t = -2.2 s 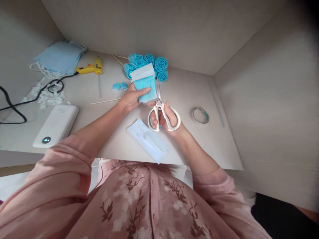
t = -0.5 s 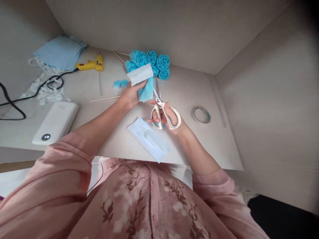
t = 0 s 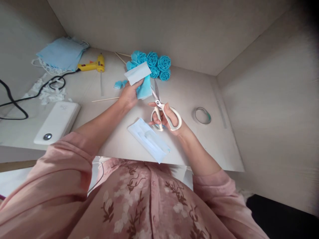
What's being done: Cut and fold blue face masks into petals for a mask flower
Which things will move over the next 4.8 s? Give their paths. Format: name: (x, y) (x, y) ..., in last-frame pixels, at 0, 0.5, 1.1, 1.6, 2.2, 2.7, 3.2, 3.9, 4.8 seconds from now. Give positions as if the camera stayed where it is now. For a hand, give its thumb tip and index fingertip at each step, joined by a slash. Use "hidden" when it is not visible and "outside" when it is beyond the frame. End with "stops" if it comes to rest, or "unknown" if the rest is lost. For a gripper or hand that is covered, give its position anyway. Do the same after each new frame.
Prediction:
blue cut mask piece: (144, 86) (141, 82) (140, 82) (141, 83) (142, 84) (142, 83) (140, 82) (144, 86) (148, 90)
white mask layer: (138, 73) (132, 69) (135, 71) (135, 70) (136, 71) (134, 69) (133, 68) (138, 72) (142, 78)
left hand: (144, 77)/(142, 72) (141, 71)/(143, 75) (143, 74)/(148, 79) (142, 71)/(147, 79) (142, 74)/(146, 75) (138, 72)/(144, 71) (137, 74)/(146, 74) (143, 76)/(149, 80) (148, 80)/(152, 83)

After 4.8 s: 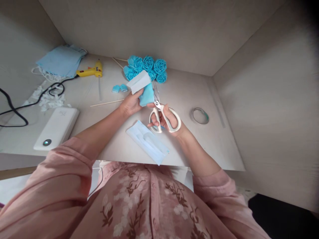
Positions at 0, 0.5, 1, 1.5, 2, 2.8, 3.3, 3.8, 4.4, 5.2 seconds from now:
blue cut mask piece: (146, 93) (149, 94) (149, 93) (146, 89) (145, 88) (146, 84) (142, 83) (143, 84) (146, 86) (142, 82)
left hand: (145, 84)/(148, 86) (146, 86)/(149, 89) (153, 92)/(150, 95) (150, 86)/(150, 89) (149, 85)/(150, 87) (149, 82)/(149, 84) (150, 81)/(147, 82) (151, 82)/(146, 85) (157, 88)/(151, 89) (152, 84)/(146, 84)
right hand: (165, 104)/(147, 106) (167, 102)/(148, 105) (167, 101)/(149, 106) (170, 101)/(152, 104) (168, 103)/(152, 106) (156, 108)/(151, 105) (160, 107)/(148, 105) (161, 106)/(149, 107) (163, 105)/(150, 103) (163, 105)/(149, 107)

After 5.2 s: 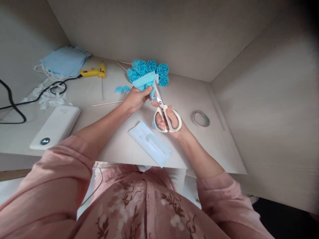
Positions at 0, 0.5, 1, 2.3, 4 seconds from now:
white-handled scissors: (162, 108) (173, 105) (181, 104) (161, 109) hidden
blue cut mask piece: (147, 83) (134, 77) (150, 104) stops
left hand: (156, 86)/(150, 85) (144, 76)/(140, 77) (155, 87)/(147, 76) (139, 75)/(143, 93) (136, 80)/(134, 95)
right hand: (169, 105)/(153, 107) (179, 98)/(160, 101) (185, 91)/(163, 97) (154, 113)/(156, 99) unknown

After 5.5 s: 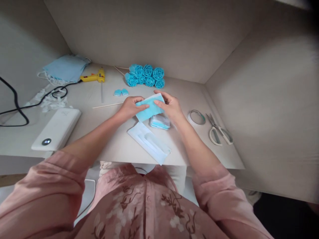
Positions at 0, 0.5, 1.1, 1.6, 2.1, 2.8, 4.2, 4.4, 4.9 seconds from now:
blue cut mask piece: (150, 107) (151, 102) (169, 91) (155, 113) (163, 108) (152, 104) (153, 99) (172, 89) (158, 109)
white mask layer: hidden hidden (145, 99) (144, 97) (148, 98) (152, 92) (137, 97) (139, 98) (140, 97)
left hand: (150, 106)/(145, 106) (145, 97)/(137, 100) (140, 88)/(134, 96) (139, 89)/(138, 95) (144, 93)/(137, 98) (150, 104)/(149, 92) (144, 94)/(142, 96) (140, 88)/(139, 92) (141, 92)/(140, 91)
right hand: (154, 101)/(154, 93) (161, 94)/(162, 98) (180, 87)/(177, 93) (158, 99)/(155, 101) (159, 96)/(156, 98) (159, 96)/(162, 83) (167, 91)/(167, 98) (186, 85)/(182, 91) (166, 98)/(161, 101)

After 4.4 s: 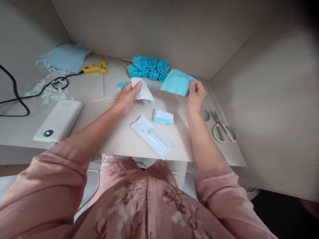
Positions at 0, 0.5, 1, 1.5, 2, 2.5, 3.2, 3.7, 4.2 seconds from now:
blue cut mask piece: (177, 83) (163, 103) (152, 94) (154, 97) (156, 95) (156, 94) (152, 102) stops
left hand: (144, 80)/(143, 85) (145, 85)/(144, 85) (152, 89)/(152, 88) (149, 82)/(152, 86) (150, 91)/(147, 85) (148, 88)/(147, 84) (151, 91)/(151, 81) (153, 93)/(146, 100) (155, 97)/(149, 102)
right hand: (192, 79)/(187, 86) (172, 91)/(167, 95) (166, 88)/(164, 92) (166, 87)/(165, 91) (169, 85)/(169, 79) (169, 87)/(170, 78) (163, 92)/(162, 82) (163, 92)/(157, 90) (157, 95)/(158, 99)

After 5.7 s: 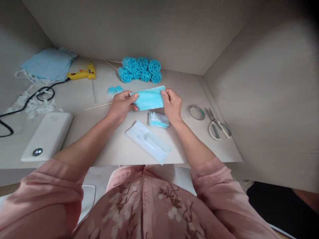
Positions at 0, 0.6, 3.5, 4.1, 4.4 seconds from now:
blue cut mask piece: (150, 98) (163, 92) (167, 88) (148, 106) (131, 91)
left hand: (141, 94)/(136, 98) (117, 79)/(120, 85) (149, 175)/(157, 175) (153, 96)/(151, 95) (133, 85)/(134, 87)
right hand: (163, 89)/(164, 99) (178, 84)/(176, 95) (180, 82)/(177, 83) (157, 91)/(152, 92) (158, 116)/(157, 113)

